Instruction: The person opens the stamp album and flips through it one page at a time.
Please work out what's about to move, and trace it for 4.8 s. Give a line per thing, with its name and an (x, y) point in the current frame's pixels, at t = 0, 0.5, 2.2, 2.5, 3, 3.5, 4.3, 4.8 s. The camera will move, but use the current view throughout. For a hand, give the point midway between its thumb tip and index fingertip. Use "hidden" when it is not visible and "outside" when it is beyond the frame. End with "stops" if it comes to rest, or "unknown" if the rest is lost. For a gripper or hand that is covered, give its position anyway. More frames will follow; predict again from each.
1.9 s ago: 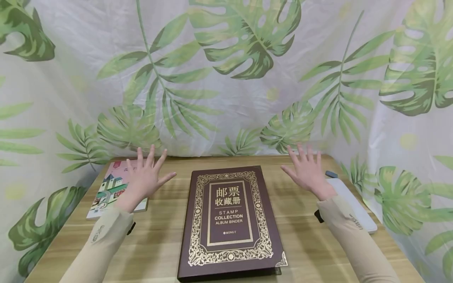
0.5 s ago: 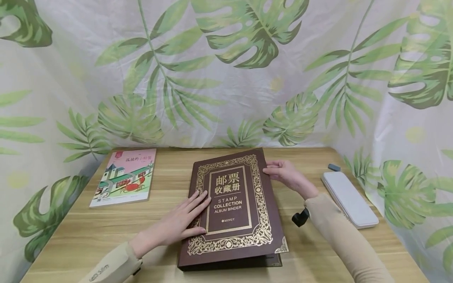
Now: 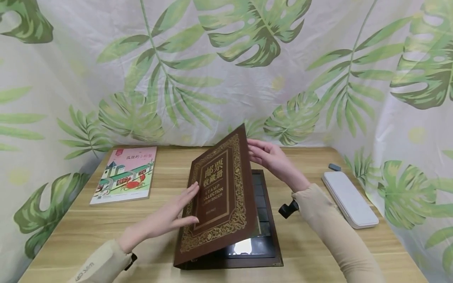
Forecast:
brown stamp album binder: (226, 212) (220, 215) (200, 216) stops
left hand: (191, 200) (190, 157) (91, 195) (96, 201) (117, 207) (124, 215) stops
right hand: (239, 145) (205, 147) (254, 182) (259, 182) (256, 181) (253, 184) (250, 185) (252, 180)

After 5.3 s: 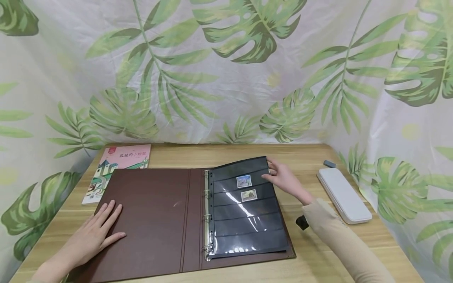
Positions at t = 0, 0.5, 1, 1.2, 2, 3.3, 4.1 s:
left hand: (118, 218) (118, 217) (117, 217) (117, 217) (142, 184) (164, 171) (131, 190)
right hand: (255, 166) (255, 167) (246, 153) (241, 150) (209, 147) (193, 150) (241, 169)

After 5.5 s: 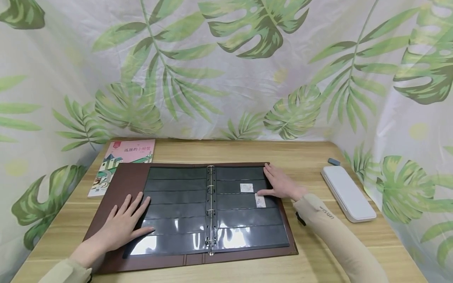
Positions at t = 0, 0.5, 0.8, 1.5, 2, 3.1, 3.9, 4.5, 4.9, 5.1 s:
right hand: (253, 179) (251, 181) (249, 181) (245, 177) (257, 168) (242, 147) (195, 145) (186, 148) (207, 152) (221, 160)

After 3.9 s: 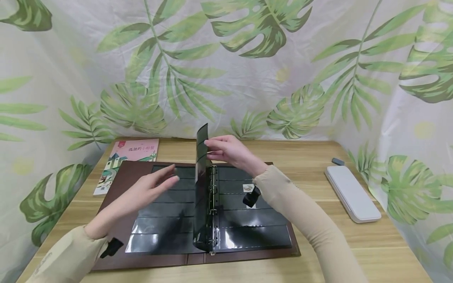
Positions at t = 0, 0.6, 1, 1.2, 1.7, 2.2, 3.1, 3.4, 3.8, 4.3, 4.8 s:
left hand: (169, 173) (183, 167) (161, 171) (151, 179) (137, 192) (139, 198) (157, 215) stops
right hand: (198, 144) (189, 147) (210, 152) (224, 160) (248, 175) (256, 178) (253, 182) (252, 183) (251, 183) (252, 174) (263, 166)

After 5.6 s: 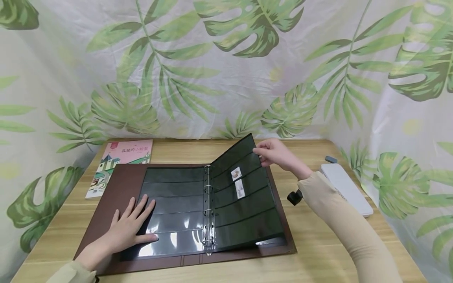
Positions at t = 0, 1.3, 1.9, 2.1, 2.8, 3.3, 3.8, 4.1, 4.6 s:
left hand: (151, 217) (177, 158) (184, 160) (178, 160) (135, 181) (134, 198) (152, 217) stops
right hand: (247, 153) (190, 142) (189, 143) (194, 142) (237, 162) (247, 175) (248, 179) stops

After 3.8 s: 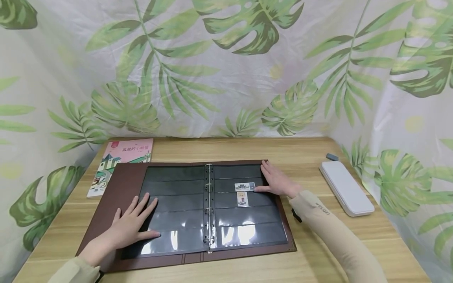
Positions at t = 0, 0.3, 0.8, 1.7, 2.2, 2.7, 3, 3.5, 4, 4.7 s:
right hand: (249, 177) (247, 178) (246, 179) (250, 168) (256, 164) (244, 148) (230, 141) (205, 139) (186, 144) (181, 143)

